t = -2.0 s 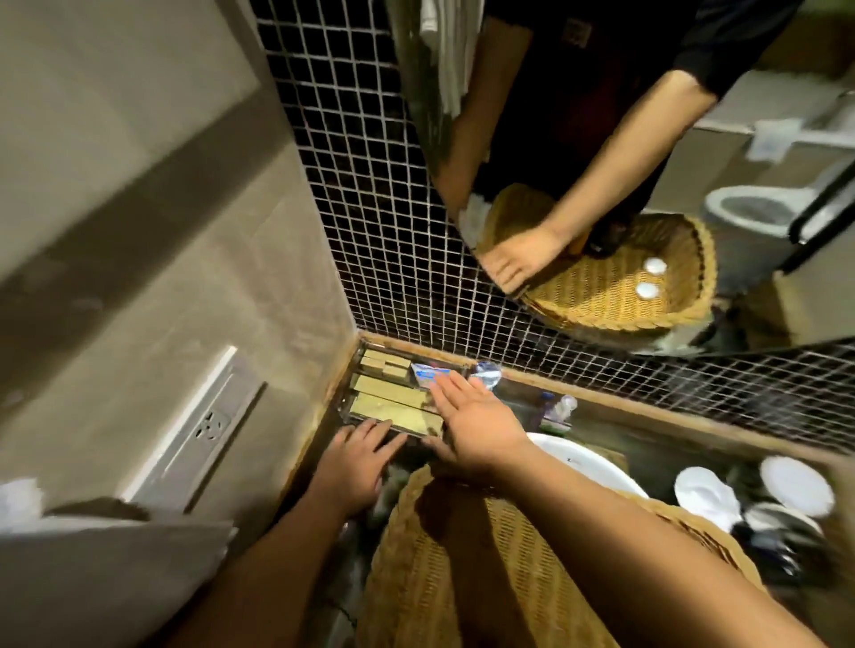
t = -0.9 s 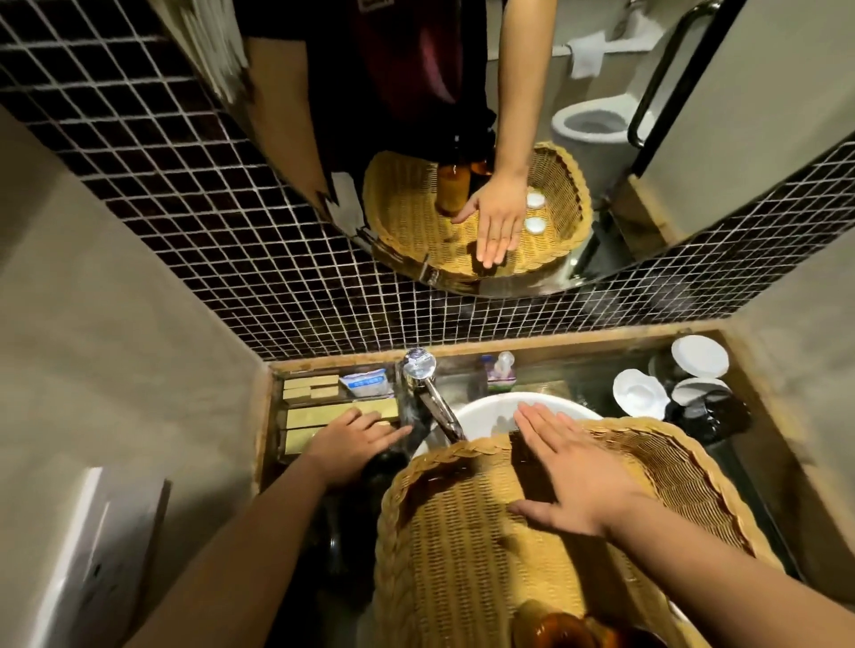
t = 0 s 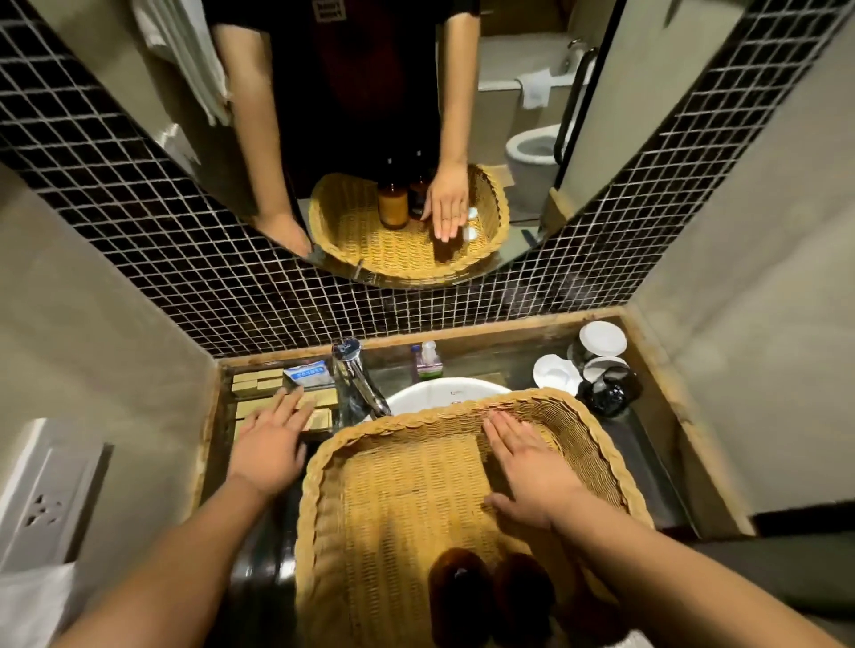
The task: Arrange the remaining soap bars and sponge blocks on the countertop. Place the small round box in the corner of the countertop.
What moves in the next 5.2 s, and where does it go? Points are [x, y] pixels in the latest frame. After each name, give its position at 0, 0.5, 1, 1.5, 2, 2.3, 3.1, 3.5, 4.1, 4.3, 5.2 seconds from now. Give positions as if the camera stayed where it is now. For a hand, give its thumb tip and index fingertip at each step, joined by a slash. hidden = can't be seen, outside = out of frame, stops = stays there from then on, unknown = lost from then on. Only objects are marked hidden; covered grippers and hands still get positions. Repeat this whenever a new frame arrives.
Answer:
small round white box: hidden hidden [565, 493] [555, 495] [510, 473] [486, 474] [444, 463] [459, 463] [543, 344] [567, 352] [577, 369]
small round white box: hidden hidden hidden hidden hidden hidden hidden [506, 464] [612, 374] [615, 369] [604, 386]
left hand: [302, 447]/[311, 402] [426, 482]/[452, 443] [529, 497]/[562, 480] [535, 502]/[570, 498] [507, 488]/[527, 475] [454, 510]/[484, 486] [438, 496]/[454, 448] [458, 497]/[472, 457] [529, 369]/[553, 341] [549, 370]/[568, 353] [572, 387]/[578, 372]
right hand: [479, 492]/[485, 412] [541, 512]/[541, 429] [570, 546]/[584, 496] [563, 547]/[577, 521] [552, 558]/[567, 527] [547, 523]/[548, 465] [500, 485]/[489, 448] [513, 490]/[499, 458] [616, 394]/[600, 365] [617, 387]/[606, 362] [609, 403]/[598, 377]

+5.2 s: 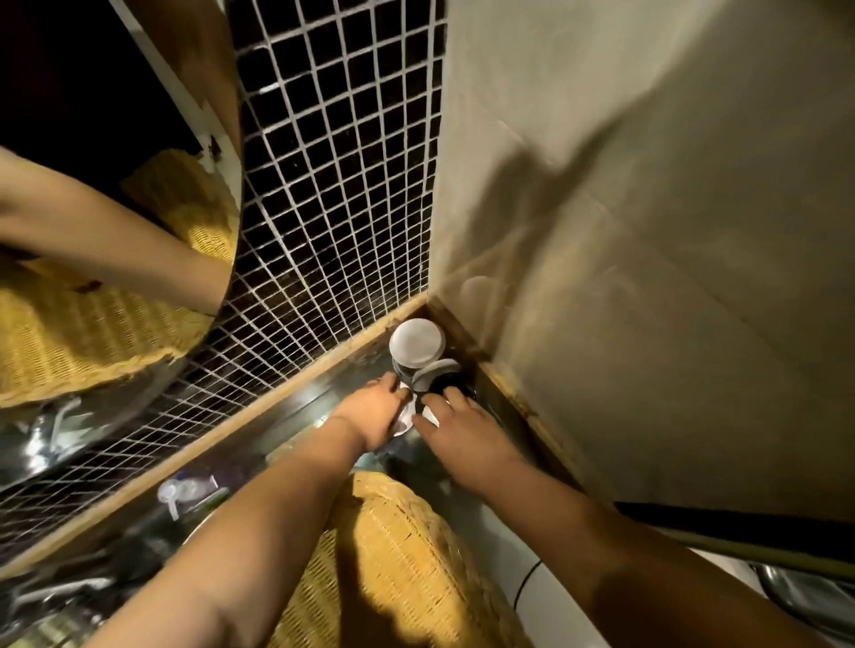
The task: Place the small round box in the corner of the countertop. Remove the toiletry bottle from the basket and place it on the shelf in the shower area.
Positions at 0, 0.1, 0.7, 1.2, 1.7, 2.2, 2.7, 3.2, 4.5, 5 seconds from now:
small round white box: [401, 393] [398, 392] [382, 394] hidden hidden hidden hidden hidden hidden hidden
small round white box: [429, 415] [435, 415] [412, 407] [379, 400] [376, 399] [376, 411] [376, 425] hidden hidden hidden
left hand: [401, 421]/[405, 392] [394, 418]/[405, 392] [382, 424]/[386, 388] [339, 443]/[339, 418] [343, 438]/[347, 417] [342, 434]/[341, 422] [305, 483]/[286, 445] [174, 630]/[134, 484] outside outside
right hand: [440, 439]/[419, 408] [448, 443]/[423, 409] [423, 434]/[396, 410] [393, 423]/[367, 395] [391, 422]/[368, 396] [371, 422]/[371, 389] [365, 435]/[368, 380] outside/[317, 451] outside outside

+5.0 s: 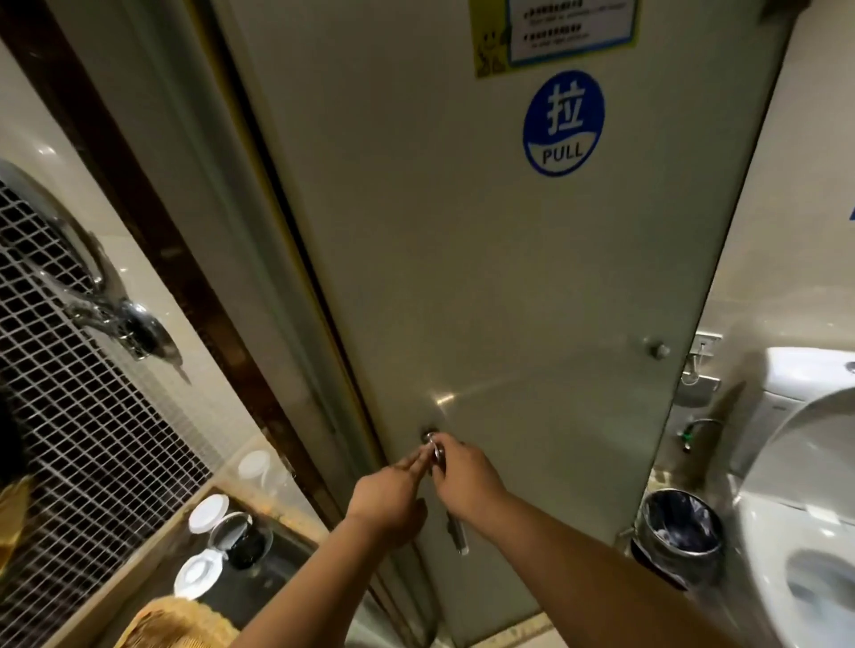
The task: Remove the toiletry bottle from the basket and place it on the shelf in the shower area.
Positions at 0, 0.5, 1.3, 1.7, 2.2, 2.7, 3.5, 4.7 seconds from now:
frosted glass shower door: [514, 294] [511, 331] [560, 417] [751, 530] outside outside [757, 337] [757, 337]
left hand: [418, 494]/[433, 435] [422, 520]/[436, 448] [467, 588]/[468, 546] outside outside outside [419, 538]/[419, 489] outside
right hand: [433, 462]/[431, 436] [430, 478]/[437, 459] [516, 619]/[548, 580] outside outside outside [532, 514]/[535, 451] outside

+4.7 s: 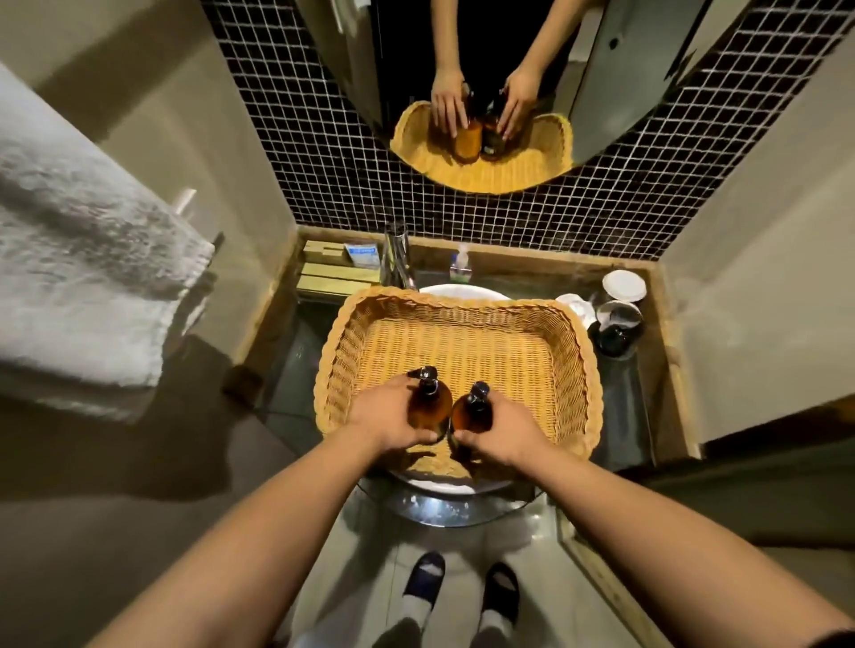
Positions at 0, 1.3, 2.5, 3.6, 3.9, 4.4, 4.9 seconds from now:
amber pump bottle with yellow label: [429, 405] [636, 383] outside outside outside outside outside
amber pump bottle with dark label: [472, 417] [722, 444] outside outside outside outside outside
left hand: [443, 436]/[421, 386] [666, 410]/[609, 347] outside outside outside outside outside
right hand: [454, 435]/[475, 395] [652, 447]/[703, 389] outside outside outside outside outside

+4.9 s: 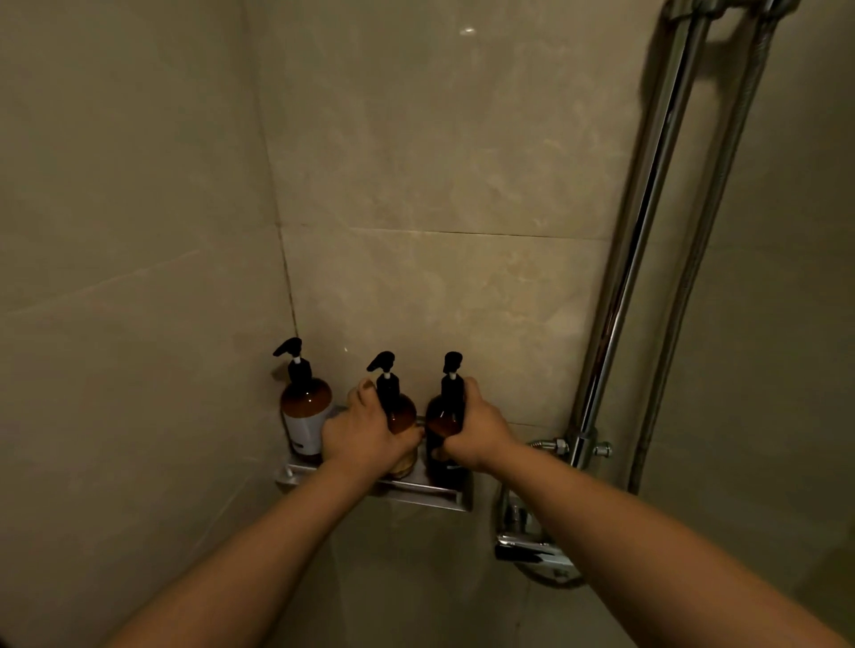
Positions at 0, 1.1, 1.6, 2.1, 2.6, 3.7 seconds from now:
amber pump bottle with yellow label: [397, 428] [377, 423] [359, 419] stops
amber pump bottle with dark label: [448, 433] [420, 429] [400, 423] stops
left hand: [424, 426]/[364, 383] [380, 444]/[385, 397] [357, 439]/[365, 391] [346, 434]/[345, 386] [352, 432]/[362, 387] [333, 457]/[327, 389]
right hand: [434, 448]/[449, 393] [404, 449]/[426, 388] [381, 445]/[406, 387] [378, 431]/[408, 384] [379, 428]/[411, 388] [394, 432]/[419, 380]

